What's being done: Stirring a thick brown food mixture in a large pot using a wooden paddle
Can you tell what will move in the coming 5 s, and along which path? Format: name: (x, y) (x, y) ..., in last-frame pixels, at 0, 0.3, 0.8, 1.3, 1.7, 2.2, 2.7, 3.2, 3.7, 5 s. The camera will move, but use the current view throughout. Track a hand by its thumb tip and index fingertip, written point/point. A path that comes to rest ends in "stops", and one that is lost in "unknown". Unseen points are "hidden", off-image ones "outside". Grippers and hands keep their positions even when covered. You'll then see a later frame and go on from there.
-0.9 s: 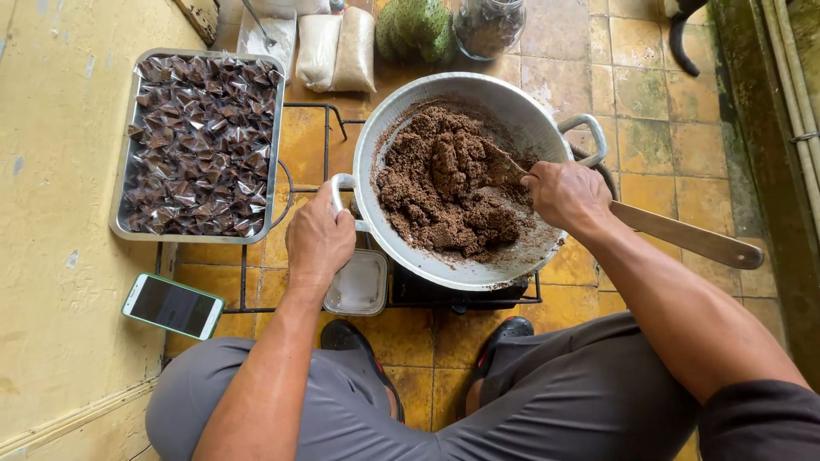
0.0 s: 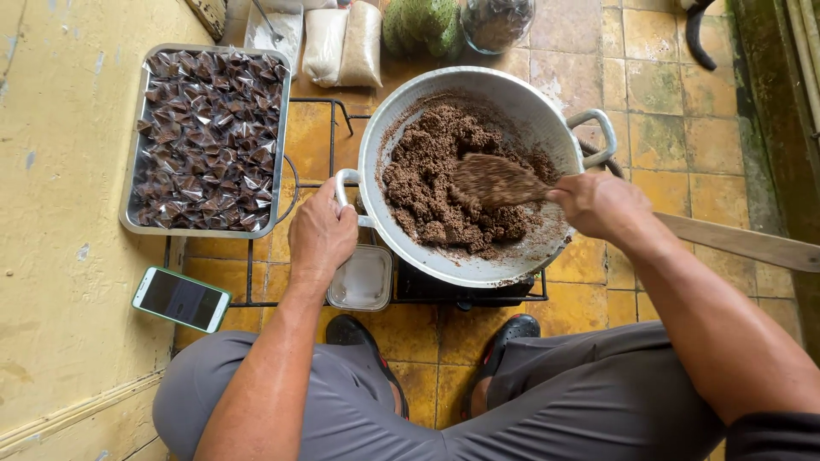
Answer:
long wooden paddle: (641, 219) (607, 189) (654, 211) (634, 178) (627, 189) (618, 209) (616, 190) (618, 207) (614, 192) (634, 208)
left hand: (346, 211)/(333, 180) (345, 210)/(334, 180) (347, 211)/(336, 186) (344, 211)/(334, 180) (347, 211)/(333, 179) (347, 212)/(334, 181) (342, 209)/(338, 186) (342, 209)/(348, 191) (343, 210)/(332, 179) (345, 212)/(333, 182)
right hand: (554, 188)/(557, 205) (548, 159)/(550, 181) (563, 180)/(567, 194) (554, 152)/(562, 164) (535, 181)/(552, 190) (535, 195)/(544, 215) (550, 168)/(562, 178) (532, 190)/(538, 195) (537, 154)/(542, 181) (562, 186)/(580, 197)

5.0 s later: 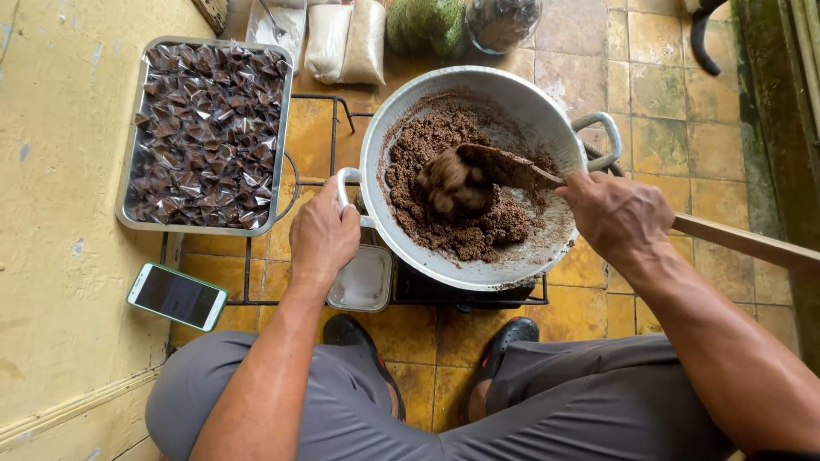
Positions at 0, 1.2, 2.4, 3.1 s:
long wooden paddle: (641, 213) (632, 215) (636, 234) (679, 285)
right hand: (568, 189)/(585, 201) (551, 187)/(562, 207) (541, 202)/(531, 193) (571, 245)/(568, 245)

